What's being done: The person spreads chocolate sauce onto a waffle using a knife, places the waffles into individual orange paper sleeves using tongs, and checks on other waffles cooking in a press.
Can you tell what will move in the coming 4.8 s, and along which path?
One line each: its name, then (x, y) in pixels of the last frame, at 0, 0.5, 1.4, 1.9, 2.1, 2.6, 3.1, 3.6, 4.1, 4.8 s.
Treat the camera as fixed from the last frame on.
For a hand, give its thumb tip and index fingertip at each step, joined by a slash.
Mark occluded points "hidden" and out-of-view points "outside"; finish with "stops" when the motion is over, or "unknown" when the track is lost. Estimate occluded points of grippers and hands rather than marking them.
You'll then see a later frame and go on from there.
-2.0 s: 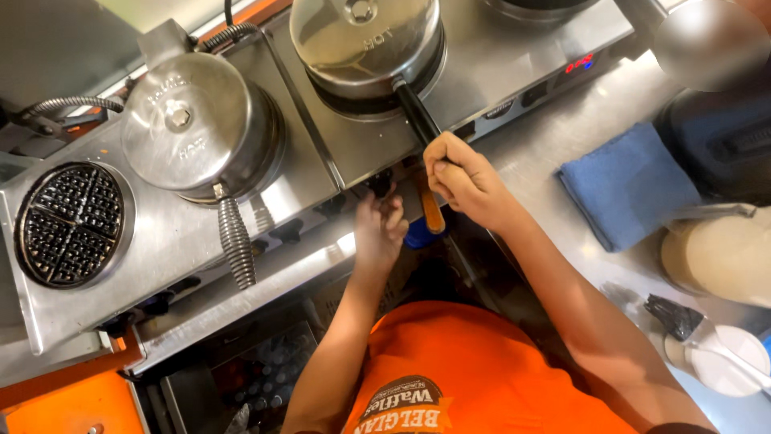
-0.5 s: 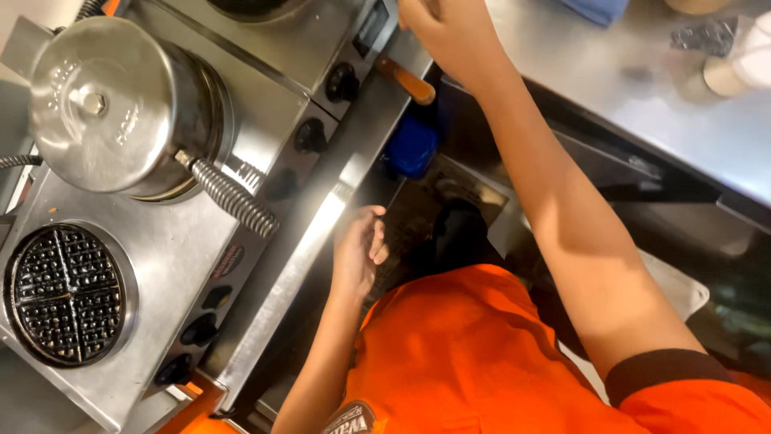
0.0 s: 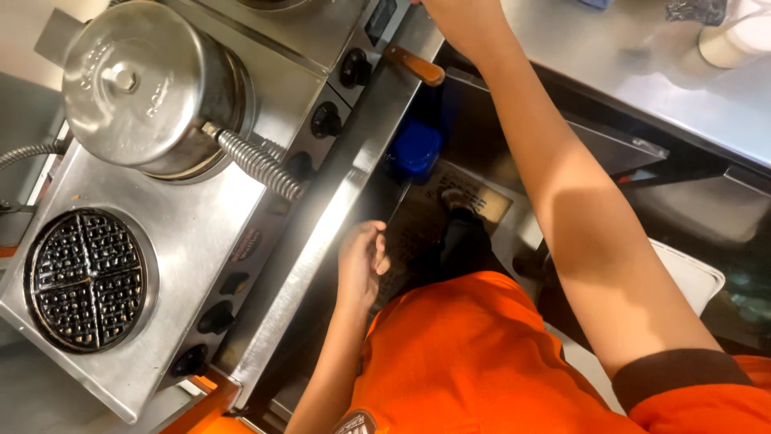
left hand: (370, 228)/(380, 226) (398, 229)/(407, 230) outside outside outside outside outside outside outside outside

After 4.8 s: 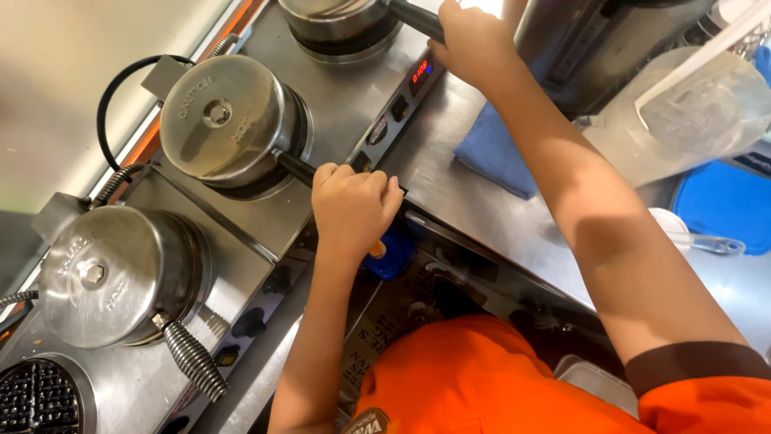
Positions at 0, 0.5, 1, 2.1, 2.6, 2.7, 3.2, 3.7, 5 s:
left hand: (393, 177)/(376, 200) (388, 168)/(378, 196) (384, 162)/(377, 193) (390, 171)/(379, 192) (391, 167)/(381, 191) stops
right hand: (431, 44)/(452, 28) (420, 35)/(453, 31) (440, 6)/(448, 28) (452, 8)/(458, 38) (455, 8)/(457, 33) (455, 8)/(457, 32) (443, 18)/(435, 7) (443, 30)/(438, 17) (445, 30)/(444, 15)

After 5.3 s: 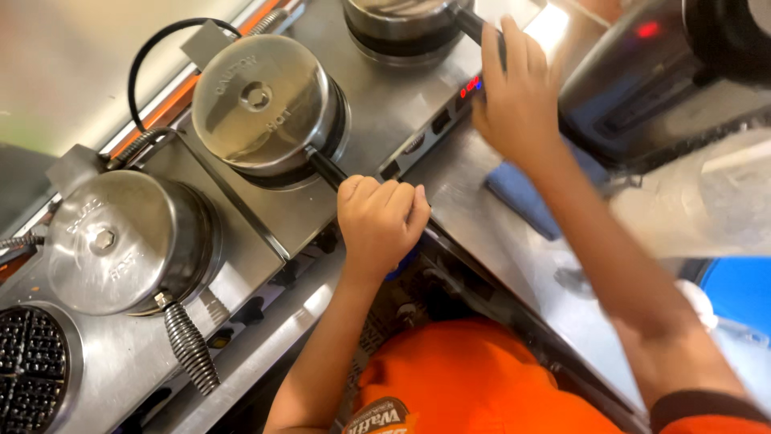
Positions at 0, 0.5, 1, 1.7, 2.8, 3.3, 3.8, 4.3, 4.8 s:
left hand: (422, 189)/(406, 213) (339, 274)/(351, 242) outside outside outside outside outside outside outside
right hand: (480, 96)/(486, 34) (335, 262)/(304, 235) outside outside outside outside outside outside outside

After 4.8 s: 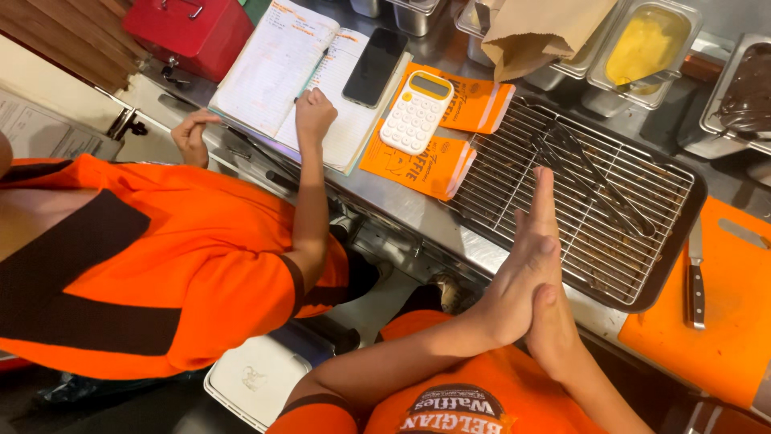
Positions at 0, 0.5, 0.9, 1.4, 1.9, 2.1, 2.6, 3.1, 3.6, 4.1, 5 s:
left hand: (547, 238)/(544, 174) (518, 234)/(523, 187) (473, 229)/(513, 231) (451, 228)/(498, 228) (376, 271)/(396, 293) (390, 281)/(410, 300) (471, 287)/(479, 291) (409, 281)/(405, 284) (319, 308)/(318, 315) (322, 367)/(305, 332) (355, 196)/(423, 155)
right hand: (551, 286)/(547, 217) (500, 307)/(514, 218) (452, 320)/(478, 244) (453, 354)/(453, 281) (534, 331)/(533, 349) (547, 333)/(556, 335) (499, 336)/(492, 334) (457, 283)/(474, 271) (366, 306)/(372, 313) (329, 352)/(337, 347) (420, 378)/(424, 372)

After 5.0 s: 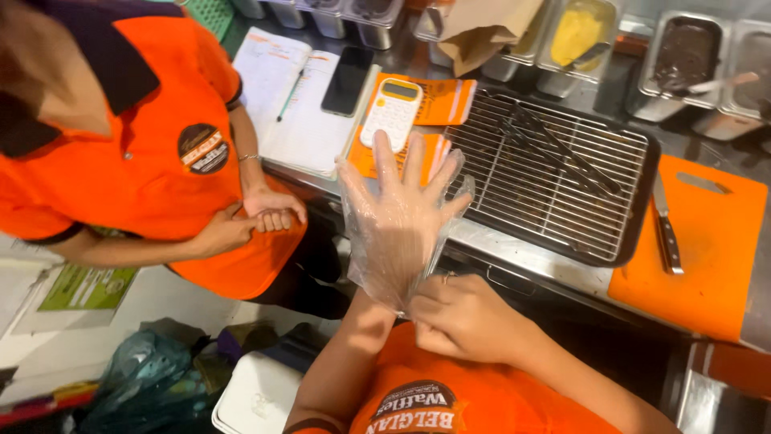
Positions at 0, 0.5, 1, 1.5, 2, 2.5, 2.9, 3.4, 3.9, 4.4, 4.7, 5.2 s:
metal slotted tongs: (558, 151) (558, 151) (558, 151) (558, 151) (542, 139) (355, 132) (326, 137) (529, 363) outside outside outside outside
left hand: (343, 168)/(398, 123) (225, 248)/(270, 179) (201, 269)/(250, 195) (287, 254)/(293, 224) (326, 191)/(334, 218) (336, 220)/(348, 223) (297, 250)/(307, 250) (497, 235)/(503, 246) outside outside outside outside
right hand: (423, 323)/(425, 316) (383, 377)/(381, 362) (380, 392)/(386, 379) (503, 195)/(510, 168) (546, 176)/(559, 159) (367, 146)/(374, 147) (341, 155)/(344, 161) (510, 392)/(512, 356) outside outside outside outside

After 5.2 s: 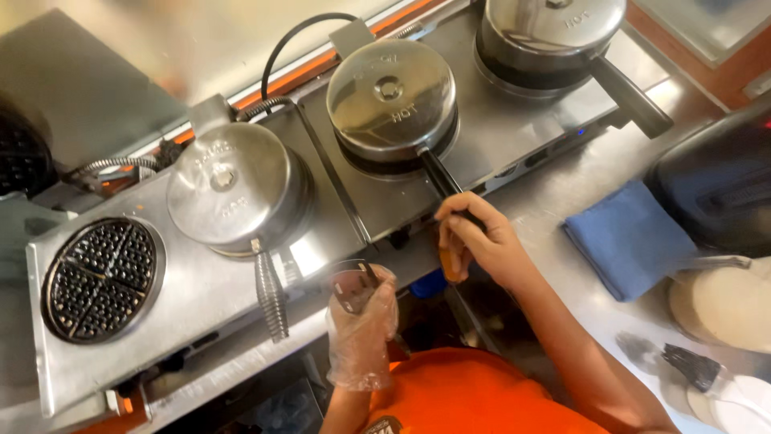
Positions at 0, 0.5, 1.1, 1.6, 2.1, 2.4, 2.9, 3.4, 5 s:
metal slotted tongs: (361, 299) (354, 249) (373, 250) (457, 262) (566, 288) (592, 298) (616, 314) (624, 321) (613, 296)
pastry brush with clear handle: (717, 383) (717, 383) (717, 383) (717, 383) (704, 383) (681, 377) outside outside outside
small white cup: (726, 405) (726, 405) (726, 405) (726, 405) (726, 403) (703, 399) outside outside outside
left hand: (389, 284)/(387, 276) (384, 250)/(381, 246) (403, 261)/(403, 250) (480, 269)/(481, 257) (564, 304)/(568, 289) (585, 316)/(591, 300) (604, 334)/(611, 320) (612, 342)/(619, 328) (612, 318)/(611, 300)
right hand: (459, 219)/(446, 215) (460, 231)/(448, 230) (455, 215)/(430, 201) (560, 306)/(565, 279) outside (694, 420)/outside outside outside outside

